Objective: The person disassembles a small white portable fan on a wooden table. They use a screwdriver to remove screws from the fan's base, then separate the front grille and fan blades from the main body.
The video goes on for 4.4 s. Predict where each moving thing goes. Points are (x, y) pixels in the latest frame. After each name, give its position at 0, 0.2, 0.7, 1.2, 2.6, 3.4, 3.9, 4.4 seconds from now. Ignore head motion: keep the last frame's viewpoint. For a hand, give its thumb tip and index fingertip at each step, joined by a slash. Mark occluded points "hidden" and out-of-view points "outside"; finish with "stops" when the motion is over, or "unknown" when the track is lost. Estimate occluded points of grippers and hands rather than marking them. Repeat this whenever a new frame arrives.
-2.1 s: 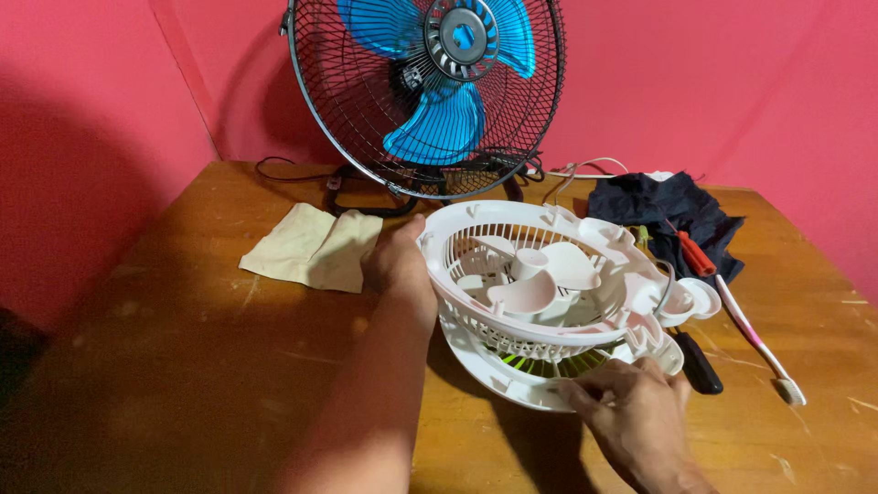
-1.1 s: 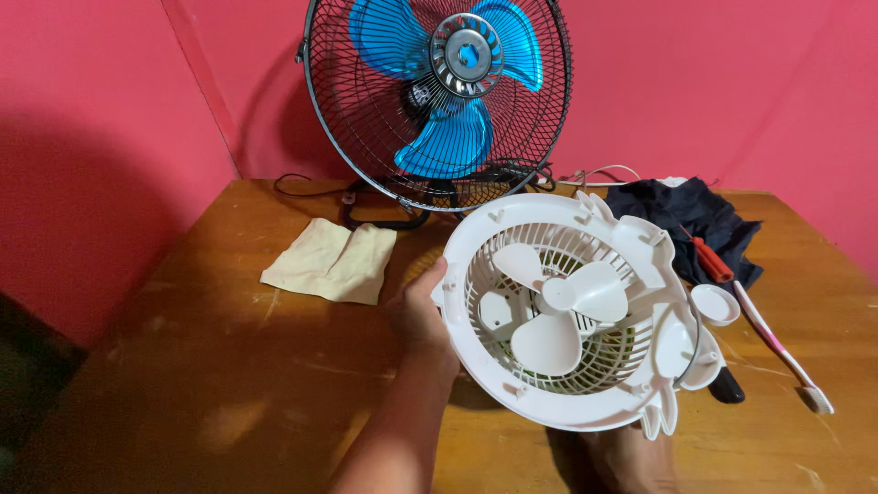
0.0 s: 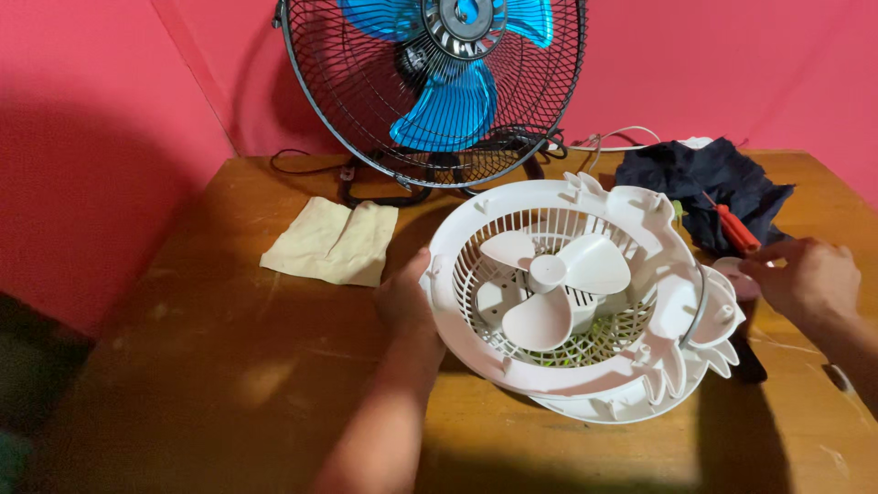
white fan rear housing with blades: (560, 284) (565, 286) (562, 284) (568, 280) (580, 273) (595, 265) (719, 206) (773, 140)
white fan front cover with green grille: (604, 403) (604, 403) (604, 403) (604, 403) (604, 403) (604, 403) (604, 403) (585, 326)
left hand: (424, 252)/(431, 251) (432, 244)/(441, 246) (439, 237)/(445, 238) (453, 229)/(451, 232) (480, 195)/(485, 191) (470, 158)/(494, 166) (503, 171)/(509, 178) (483, 302)/(480, 285)
right hand: (744, 268)/(759, 264) (730, 228)/(728, 237) (697, 205)/(679, 221) (703, 214)/(676, 218) (678, 197)/(664, 223) (682, 217)/(698, 258) (716, 207)/(673, 227) (753, 221)/(743, 232)

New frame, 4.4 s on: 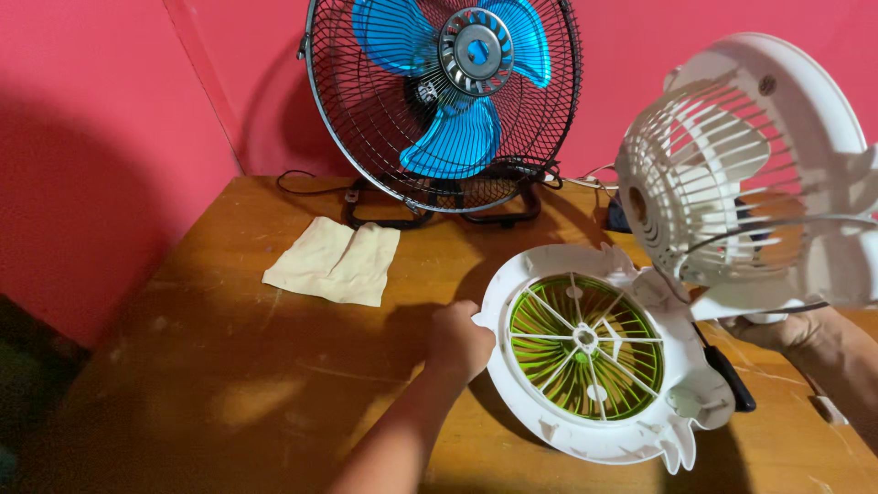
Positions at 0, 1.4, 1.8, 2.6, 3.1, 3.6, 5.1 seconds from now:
white fan rear housing with blades: (748, 185) (642, 203) stops
white fan front cover with green grille: (587, 347) (576, 354) (576, 357) (585, 358) (606, 363) (600, 355) (610, 362)
left hand: (480, 326)/(477, 309) (482, 347)/(482, 341) (482, 349)/(468, 309) (484, 325)/(492, 326) (612, 324)/(614, 321) (510, 321)/(517, 320) (623, 347)/(617, 346)
right hand: (731, 258)/(722, 268) (721, 252)/(711, 262) (599, 373)/(605, 353) (583, 386)/(588, 366) (632, 314)/(612, 328) (738, 302)/(743, 316) (643, 343)/(624, 349)

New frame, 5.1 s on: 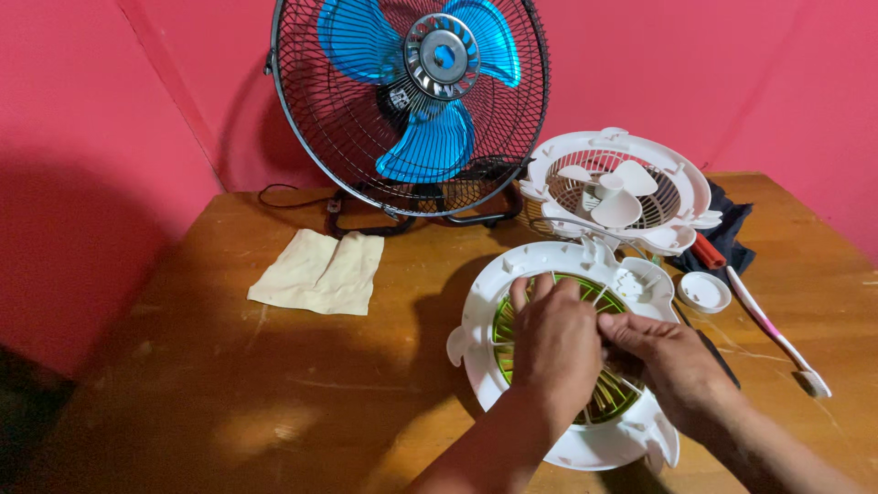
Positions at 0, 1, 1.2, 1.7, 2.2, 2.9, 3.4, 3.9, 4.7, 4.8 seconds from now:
white fan front cover with green grille: (569, 350) (564, 339) (540, 336) (501, 335) (504, 339) (491, 340) (478, 336) (427, 311) (465, 340) (469, 338)
left hand: (593, 330)/(588, 330) (589, 341)/(579, 285) (560, 331)/(551, 285) (511, 328)/(513, 286) (511, 332)/(515, 287) (540, 451)/(530, 383) (473, 421)/(490, 395) (362, 247)/(385, 239) (366, 327)/(387, 315) (371, 328)/(390, 319)
right hand: (617, 323)/(599, 330) (721, 243)/(715, 254) (706, 218)/(691, 247) (652, 222)/(640, 220) (651, 224)/(638, 226) (720, 346)/(736, 342) (719, 336)/(738, 329) (708, 321)/(726, 319) (693, 304)/(713, 292) (687, 306)/(704, 298)

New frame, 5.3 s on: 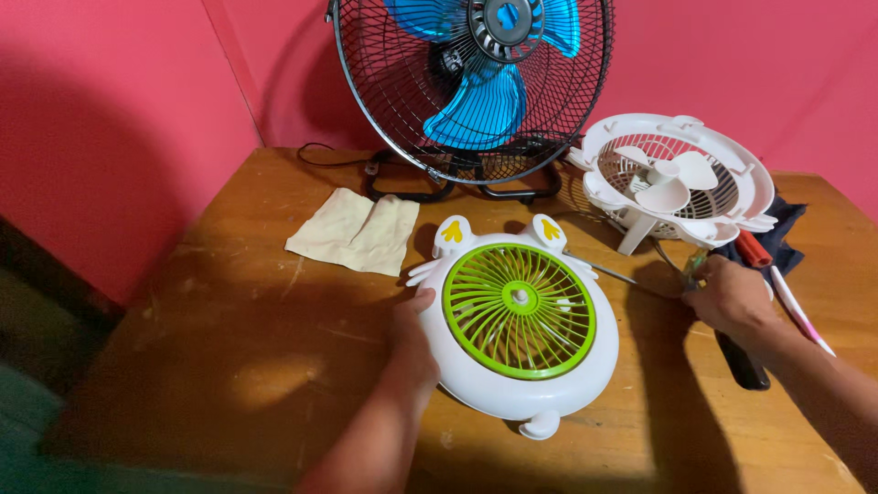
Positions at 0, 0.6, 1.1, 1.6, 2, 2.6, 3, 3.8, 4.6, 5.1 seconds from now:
blue-green toothbrush: (694, 270) (742, 369) (583, 233) (558, 243) (554, 243) (549, 246) stops
left hand: (430, 291)/(450, 284) (437, 287)/(426, 293) (471, 279)/(451, 273) (523, 292)/(522, 289) (517, 271)/(513, 277) (499, 228)/(505, 238) (241, 346)/(231, 343) (536, 283)/(540, 287) (295, 267)/(299, 252) (523, 288)/(520, 286)
right hand: (685, 294)/(697, 283) (775, 397)/(755, 393) (596, 286)/(589, 277) (580, 285)/(584, 271) stops

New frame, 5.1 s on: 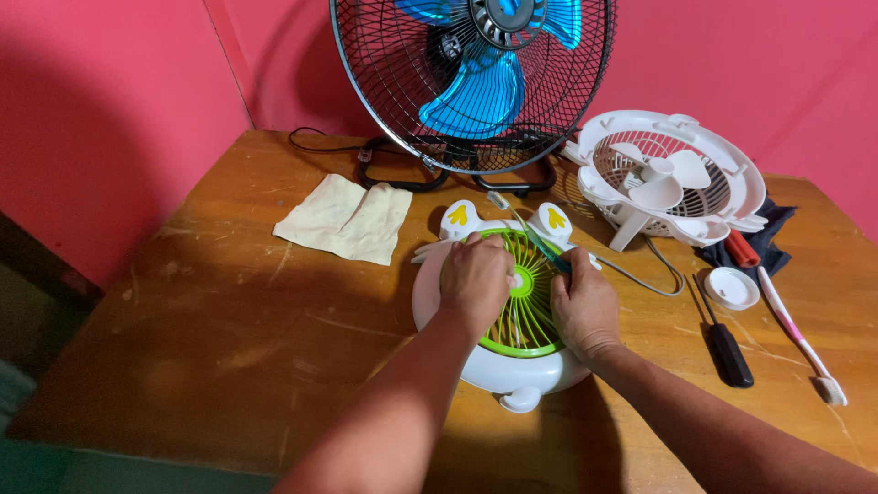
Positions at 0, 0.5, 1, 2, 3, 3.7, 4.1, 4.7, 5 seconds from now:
blue-green toothbrush: (538, 240) (537, 239) (547, 224) (568, 288) (572, 294) (594, 290) (574, 291) (591, 272) (593, 272)
left hand: (510, 280)/(507, 278) (341, 243)/(332, 239) (486, 275)/(455, 234) (554, 314)/(509, 241) (529, 309)/(528, 230) (525, 283)/(531, 257) (547, 320)/(510, 244) (526, 333)/(500, 243) (528, 327)/(487, 239)
right hand: (561, 275)/(566, 261) (560, 274)/(565, 261) (575, 259)/(577, 258) (616, 311)/(619, 321) (610, 313)/(613, 324) (620, 317)/(626, 324) (618, 320)/(619, 322) (617, 294)/(618, 299) (615, 298)/(619, 304)

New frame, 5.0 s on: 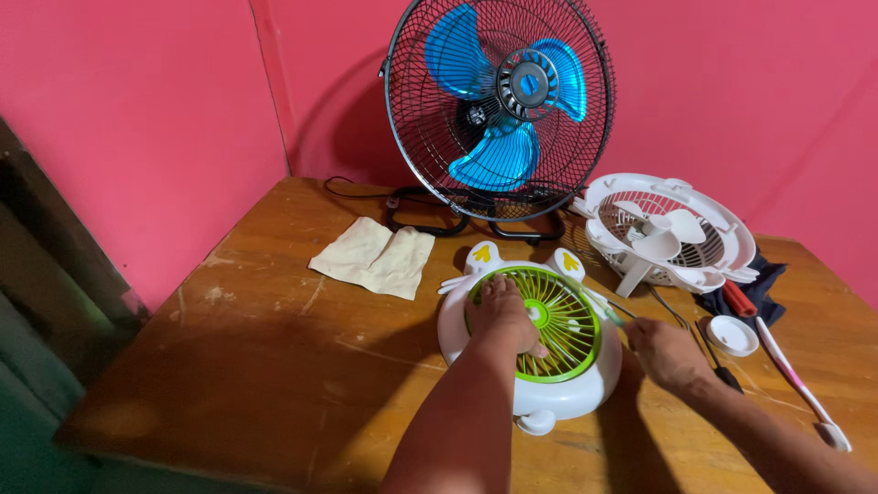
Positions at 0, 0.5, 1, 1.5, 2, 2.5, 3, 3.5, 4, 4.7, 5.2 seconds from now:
blue-green toothbrush: (601, 309) (569, 315) (589, 310) (563, 319) (587, 295) (560, 312) (587, 290) (563, 310) (586, 291) (576, 316) (604, 310)
left hand: (543, 356)/(505, 275) (537, 355)/(512, 277) (533, 349)/(522, 279) (555, 356)/(504, 273) (547, 359)/(497, 275) (542, 356)/(493, 275) (533, 354)/(495, 275) (528, 351)/(496, 276) (522, 351)/(500, 277) (549, 357)/(499, 278) (547, 361)/(499, 276)
right hand: (623, 333)/(626, 339) (611, 331)/(615, 343) (609, 326)/(611, 337) (602, 329)/(608, 344) (606, 316)/(614, 330) (595, 318)/(600, 321) (607, 311)/(609, 313) (598, 320)/(598, 320) (606, 311)/(609, 315) (606, 325)/(614, 334) (623, 326)/(629, 332)

